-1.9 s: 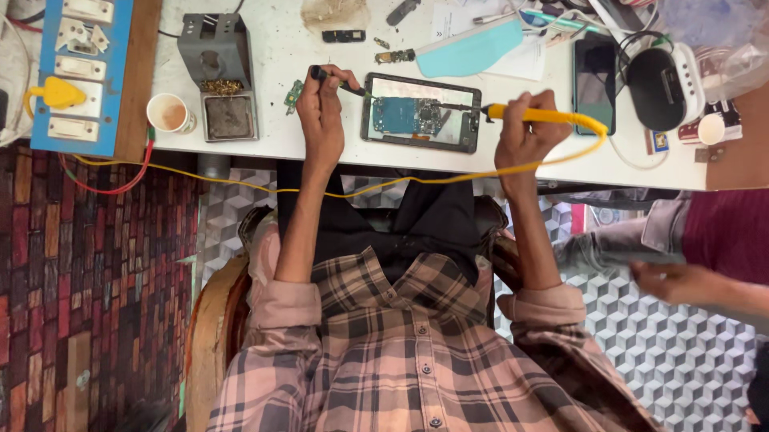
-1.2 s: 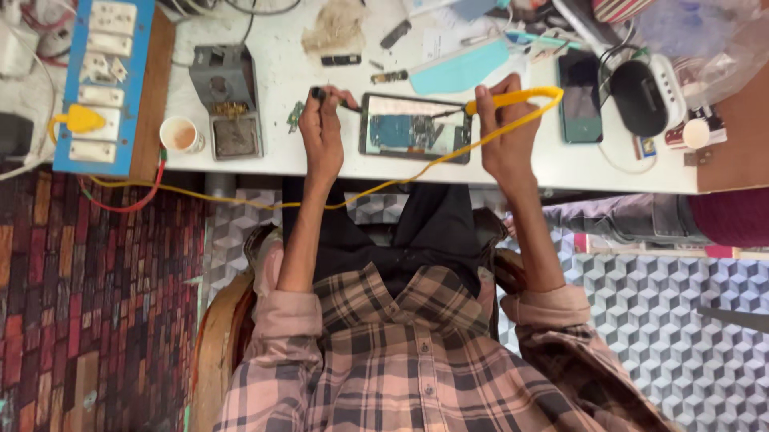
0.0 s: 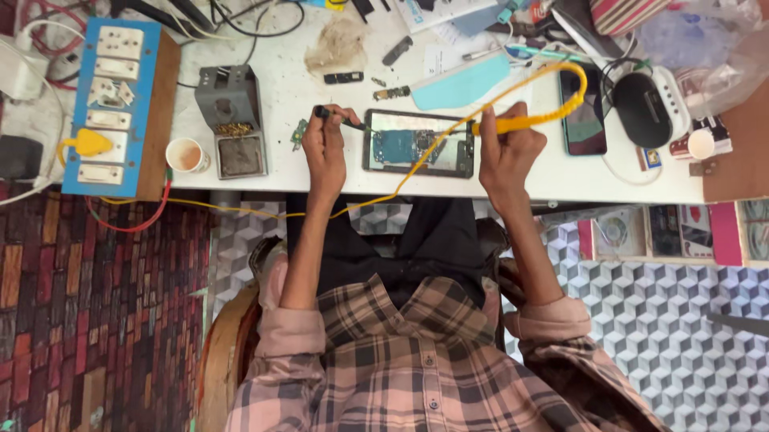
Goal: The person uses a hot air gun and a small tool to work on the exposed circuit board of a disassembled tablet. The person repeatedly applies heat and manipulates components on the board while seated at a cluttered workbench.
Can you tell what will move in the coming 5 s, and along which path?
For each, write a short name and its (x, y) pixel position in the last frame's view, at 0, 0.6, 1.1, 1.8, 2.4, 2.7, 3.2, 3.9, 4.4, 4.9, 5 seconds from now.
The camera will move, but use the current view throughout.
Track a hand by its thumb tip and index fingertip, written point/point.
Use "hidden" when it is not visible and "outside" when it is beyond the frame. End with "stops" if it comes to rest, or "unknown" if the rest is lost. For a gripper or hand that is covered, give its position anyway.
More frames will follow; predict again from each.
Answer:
yellow soldering iron: (502, 125) (511, 117) (512, 121) (529, 142) (518, 148) (516, 148) (516, 149) (511, 150) (493, 143) (493, 114) (498, 112)
right hand: (488, 103)/(497, 122) (498, 105)/(502, 123) (492, 107)/(498, 127) (545, 126)/(523, 135) (533, 131)/(516, 140) (529, 135)/(514, 146) (530, 137)/(512, 145) (526, 137)/(512, 144) (487, 123)/(492, 143) (477, 102)/(483, 118) (479, 100)/(483, 114)

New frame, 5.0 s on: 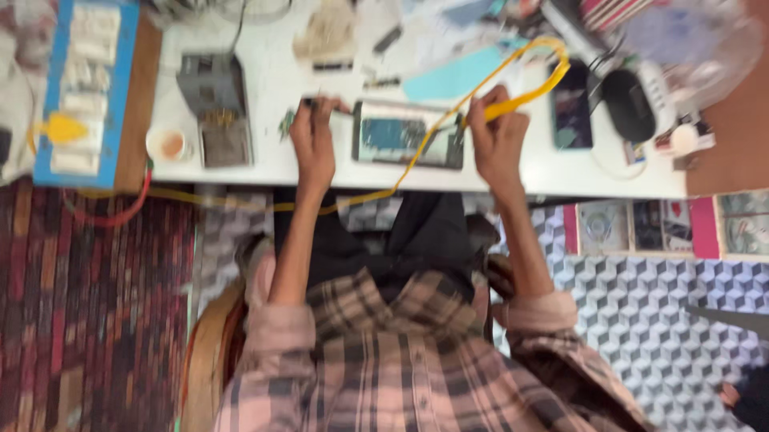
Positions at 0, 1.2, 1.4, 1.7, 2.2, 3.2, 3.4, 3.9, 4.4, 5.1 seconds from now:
yellow soldering iron: (493, 110) (494, 115) (489, 113) (487, 121) (496, 122) (494, 127) (519, 131) (531, 159) (595, 122) (507, 137)
right hand: (473, 99)/(477, 112) (478, 106)/(482, 110) (472, 103)/(477, 115) (471, 110)/(472, 118) (478, 119)/(480, 123) (478, 132)/(476, 126) (504, 128)/(500, 122) (534, 148)/(525, 129) (629, 132)/(588, 117) (510, 130)/(492, 125)

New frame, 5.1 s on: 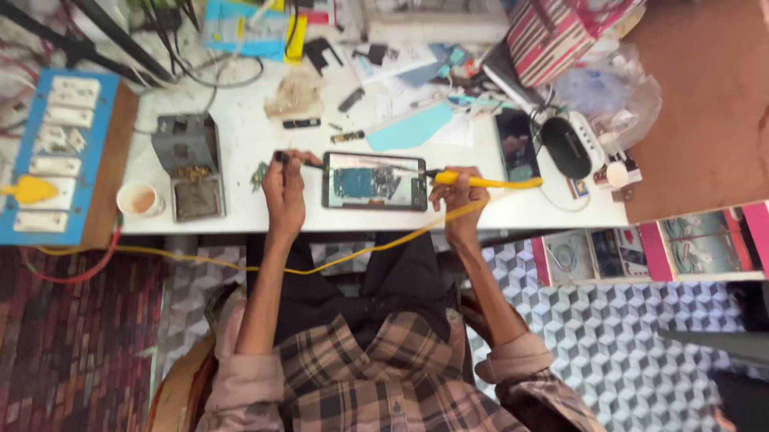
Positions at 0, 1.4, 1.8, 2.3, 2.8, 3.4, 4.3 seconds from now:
yellow soldering iron: (463, 180) (469, 186) (464, 192) (466, 191) (464, 192) (468, 199) (455, 169)
left hand: (295, 153)/(308, 157) (299, 155)/(313, 160) (297, 156)/(310, 157) (298, 156)/(311, 159) (299, 158)/(310, 160) (306, 166)/(317, 168) (299, 167)/(310, 176)
right hand: (465, 174)/(449, 170) (479, 175)/(467, 181) (470, 182)/(461, 191) (473, 180)/(463, 191) (474, 181)/(463, 192) (473, 189)/(464, 199) (434, 160)/(441, 166)

